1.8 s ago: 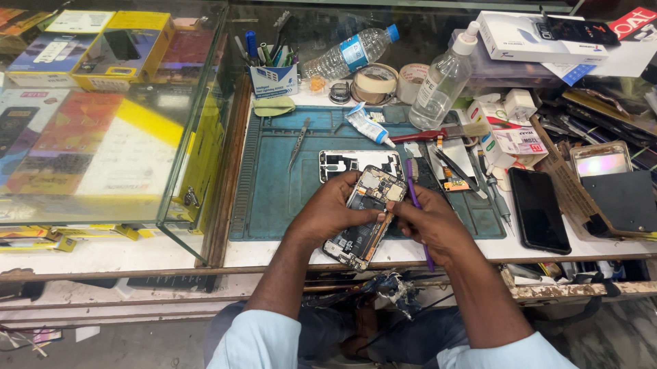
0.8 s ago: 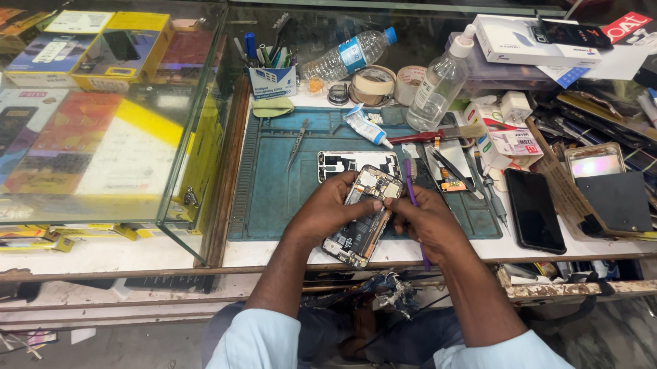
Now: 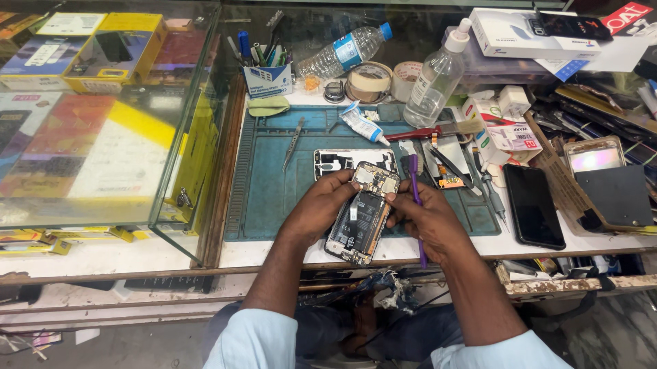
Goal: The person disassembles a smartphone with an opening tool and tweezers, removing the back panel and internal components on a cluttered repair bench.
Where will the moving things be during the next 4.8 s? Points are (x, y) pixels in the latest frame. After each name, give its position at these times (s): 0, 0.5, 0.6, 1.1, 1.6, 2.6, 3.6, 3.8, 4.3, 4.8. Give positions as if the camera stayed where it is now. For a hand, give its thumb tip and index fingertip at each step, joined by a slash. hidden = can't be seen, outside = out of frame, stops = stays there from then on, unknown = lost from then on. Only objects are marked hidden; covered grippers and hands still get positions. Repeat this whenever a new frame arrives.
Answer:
opened smartphone with exposed battery: (362, 213) (364, 208) (363, 200) (360, 191) (358, 191) (359, 206) (350, 198) stops
purple toothbrush: (418, 210) (422, 209) (423, 210) (416, 212) (417, 215) (415, 207) (403, 220) (400, 223) stops
left hand: (359, 184)/(373, 179) (360, 187)/(369, 171) (356, 181)/(364, 166) (362, 190)/(356, 160) (363, 191)/(356, 161) (372, 206)/(366, 168) (362, 193)/(354, 159) (362, 191)/(350, 157) stops
right hand: (388, 198)/(391, 196) (394, 190)/(392, 186) (393, 192)/(389, 189) (385, 206)/(380, 195) (383, 218)/(379, 196) (385, 195)/(382, 200) (372, 228)/(372, 196) stops

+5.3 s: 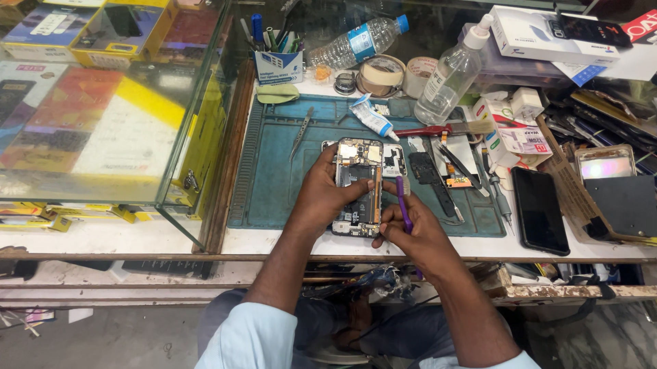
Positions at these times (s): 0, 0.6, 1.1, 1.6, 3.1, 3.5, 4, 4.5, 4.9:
purple toothbrush: (408, 223) (407, 222) (406, 222) (406, 221) (495, 191) stops
left hand: (371, 184)/(357, 148) (372, 185)/(354, 145) (372, 186)/(351, 144) (370, 185)/(348, 142) (366, 181)/(348, 143) (368, 181)/(353, 146) (366, 182)/(348, 143) (376, 194)/(340, 134) (378, 198)/(336, 131)
right hand: (382, 230)/(381, 186) (382, 229)/(379, 194) (381, 230)/(379, 206) (379, 228)/(377, 203) (371, 218)/(379, 186) (368, 227)/(379, 185) (372, 223)/(380, 186) (374, 224)/(383, 182) (377, 223)/(381, 187)

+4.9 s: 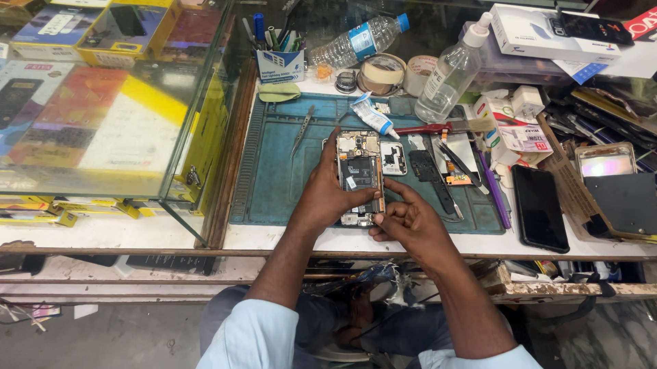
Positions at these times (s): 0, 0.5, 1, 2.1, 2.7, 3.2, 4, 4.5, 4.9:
opened smartphone with exposed battery: (360, 179) (364, 178) (377, 170) (376, 180) (371, 184) stops
left hand: (379, 194)/(337, 128) (379, 187)/(339, 126) (380, 203)/(357, 133) (359, 165)/(367, 163) (353, 160)/(364, 165) stops
right hand: (378, 219)/(382, 184) (378, 220)/(385, 183) (388, 211)/(398, 176) (390, 205)/(384, 197) (384, 208)/(379, 202) stops

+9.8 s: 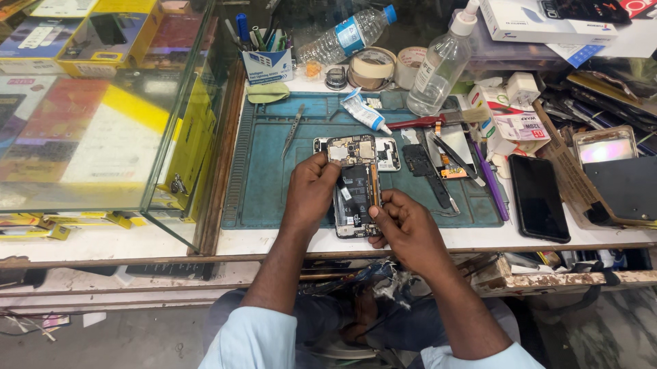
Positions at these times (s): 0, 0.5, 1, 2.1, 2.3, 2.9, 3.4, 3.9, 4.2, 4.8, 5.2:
opened smartphone with exposed battery: (354, 187) (355, 187) (372, 188) (368, 189) stops
left hand: (338, 162)/(346, 171) (337, 160)/(347, 173) (329, 149)/(352, 171) (349, 165)/(360, 174) (349, 165)/(359, 176) (349, 166)/(360, 176) (350, 166)/(359, 177) (347, 166)/(357, 176) (347, 165)/(358, 173) stops
right hand: (372, 210)/(367, 205) (372, 210)/(367, 206) (401, 197)/(389, 186) (359, 213)/(357, 192) (362, 208)/(360, 191) (364, 204)/(356, 188) (359, 209)/(354, 192) (363, 210)/(354, 190) (366, 205)/(356, 189) (366, 207)/(355, 191) (355, 211)/(354, 192)

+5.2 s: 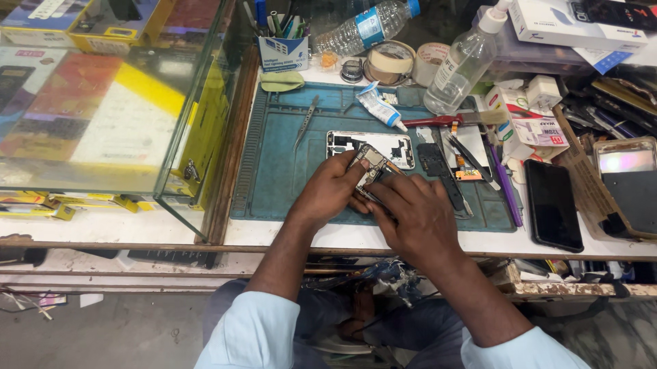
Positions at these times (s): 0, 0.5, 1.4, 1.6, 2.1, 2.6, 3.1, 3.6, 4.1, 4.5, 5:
opened smartphone with exposed battery: (383, 183) (383, 183) (388, 185) (389, 187) (387, 186) (388, 191) (386, 194) (387, 197) (390, 198) (388, 199) (389, 187)
left hand: (367, 160)/(376, 166) (368, 159)/(377, 166) (369, 162)/(376, 161) (371, 164)/(377, 162) (367, 166)/(372, 158) (373, 171)/(373, 160) (374, 178)/(373, 158) (377, 179)/(377, 164) (367, 165)/(377, 165) (368, 164)/(377, 169) (373, 151)/(368, 148)
right hand: (372, 206)/(373, 187) (374, 202)/(374, 181) (403, 175)/(407, 157) (404, 179)/(403, 154) (401, 186)/(400, 163) (398, 185)/(397, 166) (386, 176)/(390, 173) (391, 176)/(390, 172) (388, 178)/(389, 174) (390, 177)/(389, 175) (400, 170)/(399, 167)

